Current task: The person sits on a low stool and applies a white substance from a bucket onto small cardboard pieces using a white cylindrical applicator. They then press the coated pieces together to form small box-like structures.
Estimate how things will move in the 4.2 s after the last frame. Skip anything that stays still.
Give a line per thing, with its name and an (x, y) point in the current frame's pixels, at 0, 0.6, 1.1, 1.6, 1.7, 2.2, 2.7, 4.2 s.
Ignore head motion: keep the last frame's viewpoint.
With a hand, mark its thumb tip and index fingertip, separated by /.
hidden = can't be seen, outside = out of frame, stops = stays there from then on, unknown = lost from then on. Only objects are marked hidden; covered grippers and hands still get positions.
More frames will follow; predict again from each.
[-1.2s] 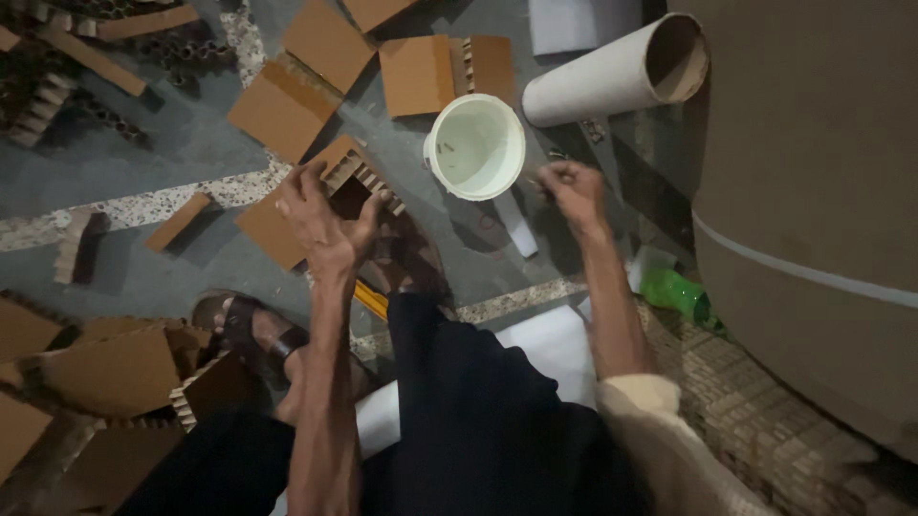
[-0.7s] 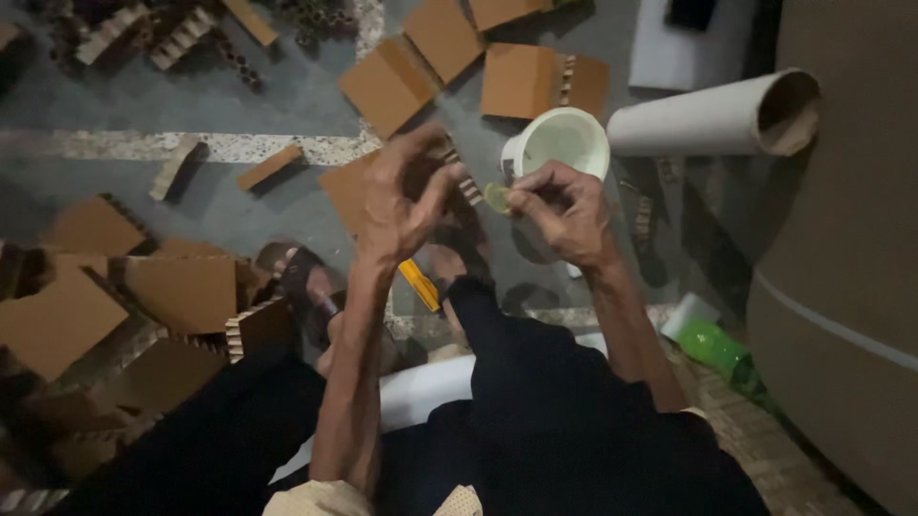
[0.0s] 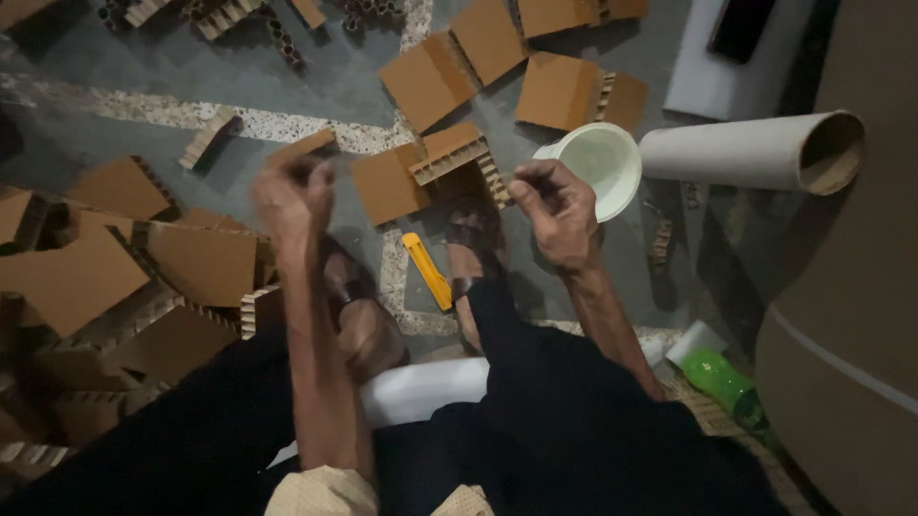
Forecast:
yellow rubber band: (501, 191) (470, 182) (463, 187) (466, 170) (457, 171) (452, 180) (455, 182) (483, 150)
L-shaped honeycomb cardboard piece: (462, 166) (462, 166) (462, 166) (462, 166) (462, 166) (462, 166) (467, 170) (492, 131)
left hand: (327, 164)/(318, 165) (318, 191)/(284, 164) (337, 162)/(317, 130) (435, 188)/(455, 173) (404, 144)/(433, 122) (394, 189)/(422, 136) (413, 188)/(433, 153) (453, 153)/(455, 138)
right hand: (516, 185)/(516, 175) (482, 181)/(479, 171) (476, 187)/(472, 177) (480, 174)/(472, 162) (499, 176)/(477, 154) (485, 238)/(499, 133) (486, 214)/(501, 154) (508, 153)/(523, 123)

